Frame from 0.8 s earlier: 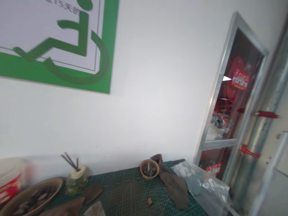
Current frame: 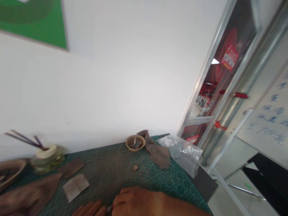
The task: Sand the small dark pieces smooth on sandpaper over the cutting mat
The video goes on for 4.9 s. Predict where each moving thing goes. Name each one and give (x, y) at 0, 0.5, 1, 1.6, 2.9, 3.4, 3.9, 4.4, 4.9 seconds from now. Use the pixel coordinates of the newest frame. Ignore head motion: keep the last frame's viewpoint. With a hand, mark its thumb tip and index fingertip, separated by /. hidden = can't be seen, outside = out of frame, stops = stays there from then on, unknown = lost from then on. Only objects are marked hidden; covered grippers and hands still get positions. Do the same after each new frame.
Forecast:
small dark stone piece: hidden outside outside outside (126, 210) outside outside outside outside

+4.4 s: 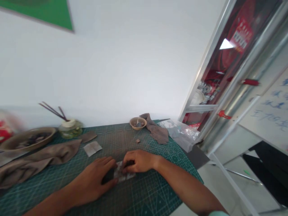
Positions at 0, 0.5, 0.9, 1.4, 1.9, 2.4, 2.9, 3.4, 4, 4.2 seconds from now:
small dark stone piece: (122, 169) (123, 172) (123, 175) (124, 175) (125, 174) (122, 174) (119, 175) (122, 179) (126, 176) (127, 169)
left hand: (115, 178)/(115, 173) (115, 185)/(113, 176) (114, 189)/(113, 175) (116, 188)/(115, 175) (116, 188)/(116, 174) (115, 187)/(118, 167) (110, 192)/(115, 169) (112, 194)/(116, 172) (117, 186)/(119, 170) (116, 188)/(119, 170)
right hand: (124, 174)/(123, 171) (124, 174)/(122, 173) (124, 175)/(124, 175) (124, 177)/(124, 176) (126, 177)/(124, 175) (124, 176)/(121, 173) (120, 178)/(120, 179) (125, 183)/(125, 184) (128, 179)/(128, 181) (129, 171)/(128, 174)

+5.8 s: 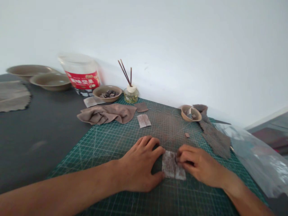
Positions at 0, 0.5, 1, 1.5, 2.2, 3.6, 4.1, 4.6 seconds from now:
small dark stone piece: (178, 160) (167, 168) (177, 160) (176, 171) stops
left hand: (163, 176)/(165, 156) (163, 176)/(164, 158) (163, 176)/(166, 156) (162, 172)/(166, 154) (147, 147)/(145, 137) (124, 171)/(119, 159) (122, 176)/(118, 164) (123, 178)/(119, 165)
right hand: (176, 167)/(179, 173) (173, 167)/(174, 173) (175, 166)/(176, 171) (189, 143)/(184, 143) (205, 157)/(204, 149) (211, 158)/(213, 154) (212, 154)/(213, 150) (209, 156)/(211, 152)

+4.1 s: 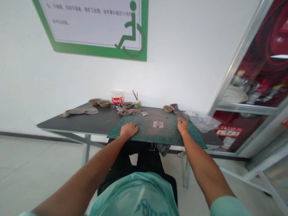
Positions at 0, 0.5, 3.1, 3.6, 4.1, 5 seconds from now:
left hand: (137, 130)/(135, 127) (137, 129)/(135, 127) (139, 121)/(137, 119) (130, 114)/(130, 112) (116, 113)/(125, 112) unknown
right hand: (177, 122)/(179, 121) (176, 123)/(178, 122) (172, 126)/(174, 125) (171, 126)/(173, 125) unknown

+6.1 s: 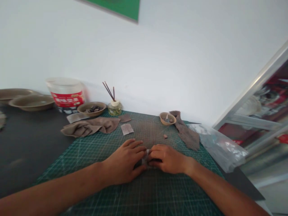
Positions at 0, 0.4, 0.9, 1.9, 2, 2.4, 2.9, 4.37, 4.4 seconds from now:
small dark stone piece: (149, 158) (142, 152) (141, 156) (144, 155) (141, 157) (140, 157) (146, 155) (144, 150) (145, 152)
left hand: (144, 168)/(148, 159) (135, 158)/(141, 144) (133, 161)/(138, 146) stops
right hand: (149, 165)/(147, 164) (142, 154)/(142, 153) (140, 152)/(140, 154) (142, 153)/(142, 153) (141, 155)/(141, 155) (141, 155)/(141, 156) (142, 155)/(143, 157) (142, 150)/(143, 152) (142, 152)/(143, 154)

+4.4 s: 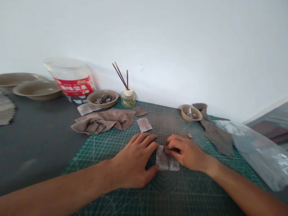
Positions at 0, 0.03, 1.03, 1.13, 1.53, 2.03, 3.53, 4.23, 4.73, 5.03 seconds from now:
small dark stone piece: (165, 149) (166, 152) (159, 163) (159, 158) (160, 157) (164, 148) (168, 150) (167, 149) (168, 161) (171, 153)
right hand: (166, 153)/(167, 156) (166, 155)/(167, 158) (160, 168)/(158, 169) (161, 164)/(159, 165) (165, 161)/(163, 164) (167, 154)/(167, 157) (171, 157)/(170, 161) (171, 157)/(169, 161) (171, 162)/(170, 167) (172, 157)/(171, 163)

